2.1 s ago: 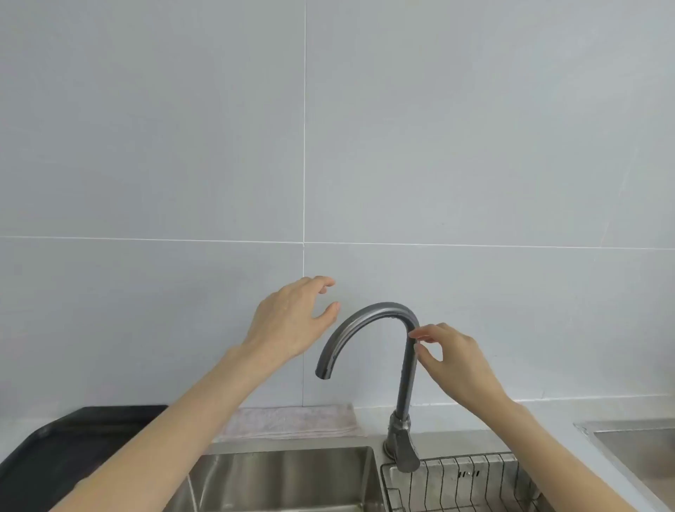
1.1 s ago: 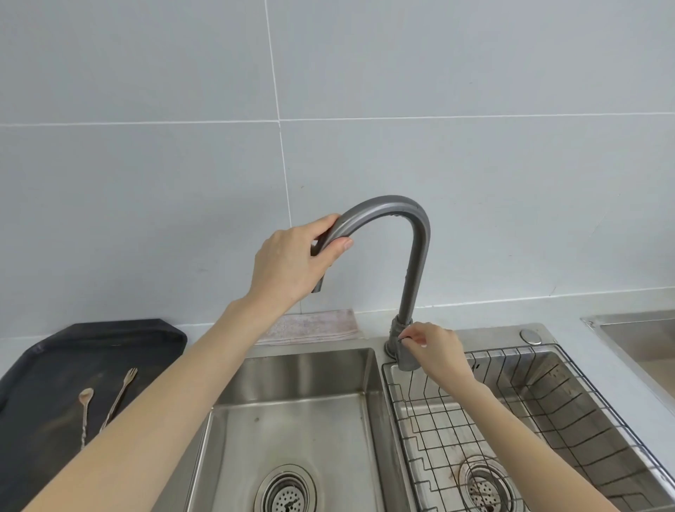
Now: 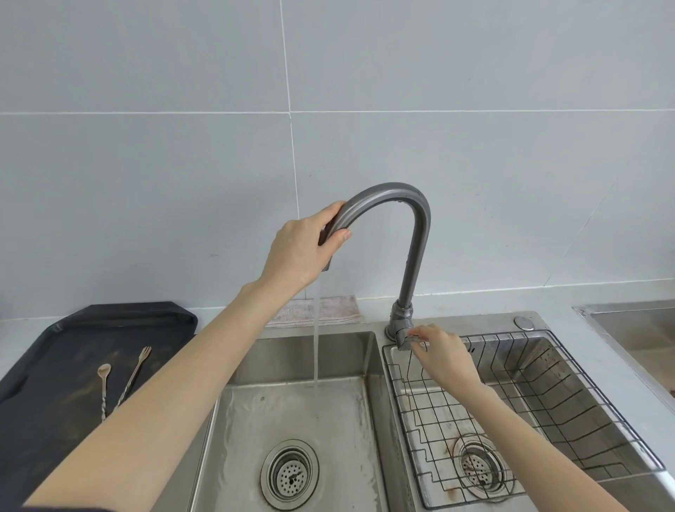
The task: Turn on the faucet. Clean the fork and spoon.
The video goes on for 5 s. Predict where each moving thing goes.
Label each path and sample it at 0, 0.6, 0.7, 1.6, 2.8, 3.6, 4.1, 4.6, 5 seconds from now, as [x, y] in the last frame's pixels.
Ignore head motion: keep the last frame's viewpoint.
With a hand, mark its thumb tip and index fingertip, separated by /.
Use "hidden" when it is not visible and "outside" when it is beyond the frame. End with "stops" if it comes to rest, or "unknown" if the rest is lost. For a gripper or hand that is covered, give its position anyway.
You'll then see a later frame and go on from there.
twisted metal bar spoon with fork end: [122, 397] [122, 397] [122, 397] [122, 397] [111, 422] [251, 404] [287, 393] [294, 388] [291, 384]
left hand: [347, 229]/[347, 199] [281, 297]/[269, 246] [265, 318]/[251, 262] [107, 404]/[98, 368] [100, 427]/[99, 428] [238, 422]/[242, 419] [277, 418]/[276, 422] [278, 411]/[282, 414] [275, 404]/[287, 405]
right hand: [414, 339]/[406, 328] [360, 367]/[367, 317] [346, 375]/[355, 319] [184, 413]/[196, 380] [103, 414]/[106, 418] [253, 380]/[249, 380] [310, 322]/[300, 326] [316, 313]/[309, 312] [309, 311]/[303, 313]

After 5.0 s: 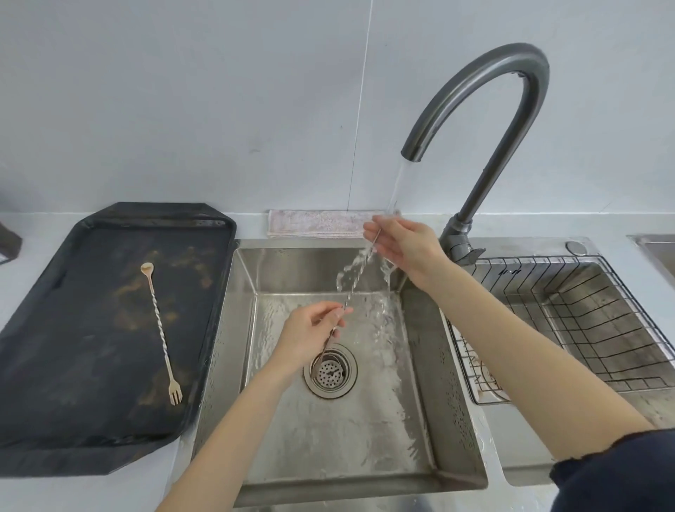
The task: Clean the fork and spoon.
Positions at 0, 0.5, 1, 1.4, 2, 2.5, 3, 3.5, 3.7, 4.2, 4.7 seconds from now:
twisted metal bar spoon with fork end: [352, 290] [365, 284] [394, 268] [391, 271] [390, 248] [389, 249] [380, 229] [381, 233] [370, 237] [340, 286] [333, 336]
left hand: [341, 307]/[354, 309] [361, 282]/[376, 278] [402, 238]/[402, 241] [391, 197]/[393, 202] [398, 220]/[401, 228] [401, 194]/[407, 199] [397, 198]/[401, 198] [368, 176]/[381, 170] [335, 169]/[349, 164] [282, 262]/[283, 254] [282, 331]/[284, 328]
right hand: [378, 216]/[373, 217] [395, 249]/[382, 243] [381, 305]/[388, 318] [379, 308]/[387, 318] [379, 287]/[388, 295] [375, 290]/[370, 292] [379, 221]/[369, 231] [376, 255]/[372, 259] [381, 275]/[376, 275] [384, 312]/[381, 312] [382, 348]/[382, 347]

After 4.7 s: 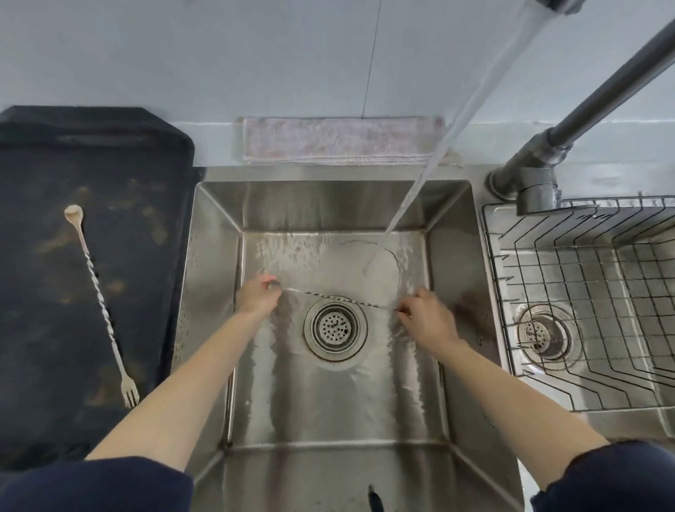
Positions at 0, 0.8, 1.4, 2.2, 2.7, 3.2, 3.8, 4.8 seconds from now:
twisted metal bar spoon with fork end: [337, 299] [334, 313] [348, 343] stops
twisted metal bar spoon with fork end: [102, 305] [102, 305] [102, 305] [107, 310] [90, 300] [222, 260] [392, 284] [403, 275]
left hand: [275, 286]/[279, 279] [285, 298]/[278, 291] [185, 302]/[175, 262] [110, 314]/[101, 320] [92, 306]/[100, 325] [214, 262]/[228, 264] [407, 173]/[421, 177] [421, 141]/[436, 152]
right hand: [400, 309]/[399, 305] [383, 309]/[388, 299] [249, 329]/[255, 295] [93, 360]/[125, 338] [95, 354]/[114, 348] [246, 339]/[247, 333] [383, 346]/[381, 344] [398, 333]/[402, 329]

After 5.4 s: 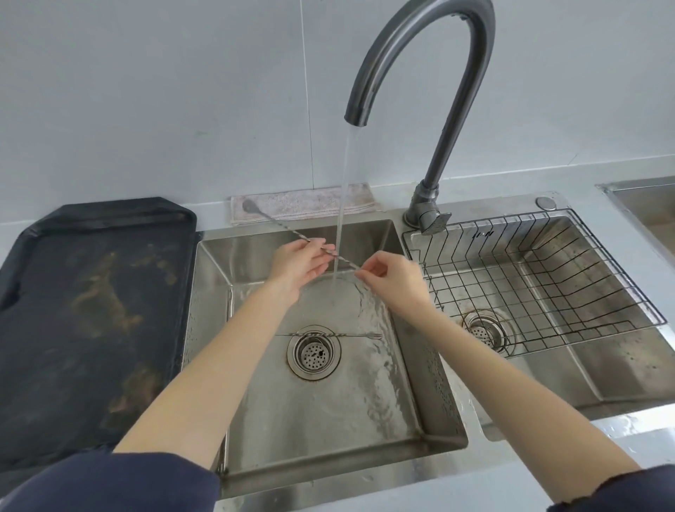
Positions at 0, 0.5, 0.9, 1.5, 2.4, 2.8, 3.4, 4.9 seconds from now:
twisted metal bar spoon with fork end: [316, 244] [314, 238] [325, 231] [341, 218] [345, 222] [332, 190] [298, 205] [312, 343]
left hand: [323, 241]/[329, 241] [308, 247]/[318, 258] [337, 214]/[332, 211] [347, 196]/[344, 206] [348, 192]/[354, 204] [329, 171]/[344, 168] [274, 174]/[281, 171] [260, 351]/[259, 360]
right hand: [356, 270]/[359, 272] [339, 204]/[339, 209] [338, 186]/[334, 195] [347, 249]/[344, 235] [347, 261]/[346, 271] [335, 222]/[334, 230] [347, 248]/[344, 246] [370, 330]/[365, 326]

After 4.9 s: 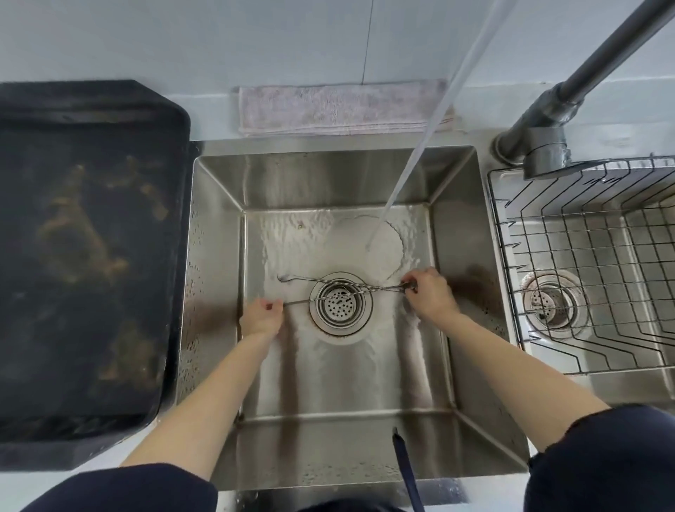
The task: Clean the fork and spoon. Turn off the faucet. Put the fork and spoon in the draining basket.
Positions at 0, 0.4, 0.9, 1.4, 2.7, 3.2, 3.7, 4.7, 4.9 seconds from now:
left hand: [277, 299]/[276, 306] [279, 302]/[271, 304] [303, 253]/[289, 231] outside outside outside [384, 188]/[370, 156] [325, 296]/[325, 289] [326, 297]/[325, 292]
right hand: [411, 288]/[404, 280] [414, 289]/[407, 277] [443, 275]/[433, 249] [591, 204]/[572, 178] [614, 117]/[598, 114] [619, 121]/[593, 112] [426, 246]/[418, 211] [393, 287]/[382, 279] [399, 310]/[390, 299]

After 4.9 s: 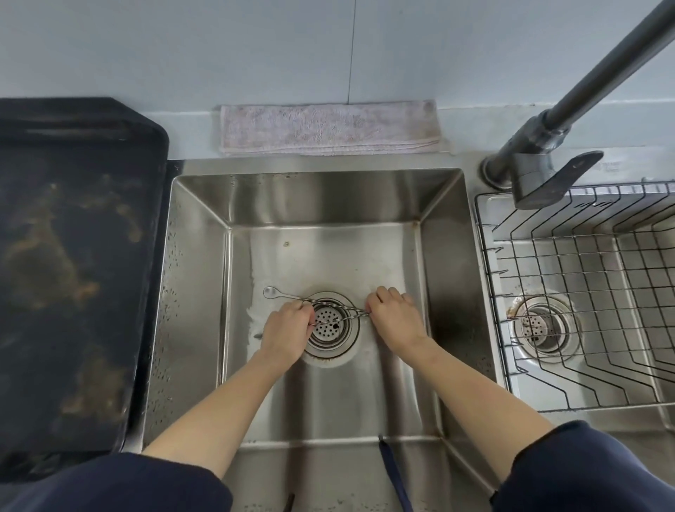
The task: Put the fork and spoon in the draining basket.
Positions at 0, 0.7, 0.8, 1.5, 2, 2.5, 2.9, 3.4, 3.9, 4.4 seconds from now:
twisted metal bar spoon with fork end: [327, 321] [349, 317] [354, 317] [541, 334] [637, 306] [587, 280] [567, 278] [583, 285] stops
left hand: [312, 319]/[311, 313] [303, 321]/[304, 312] [300, 323]/[302, 313] [486, 344]/[474, 323] [589, 310]/[575, 295] [545, 278]/[535, 277] [516, 276]/[518, 273] [544, 279]/[537, 268] [534, 301]/[532, 260] [356, 320]/[356, 272]
right hand: [387, 332]/[377, 321] [417, 354]/[401, 335] [433, 348]/[419, 335] [631, 364]/[641, 359] outside [668, 286]/[659, 284] [644, 284]/[637, 282] [657, 283]/[638, 269] [641, 312]/[631, 264] [467, 312]/[457, 271]

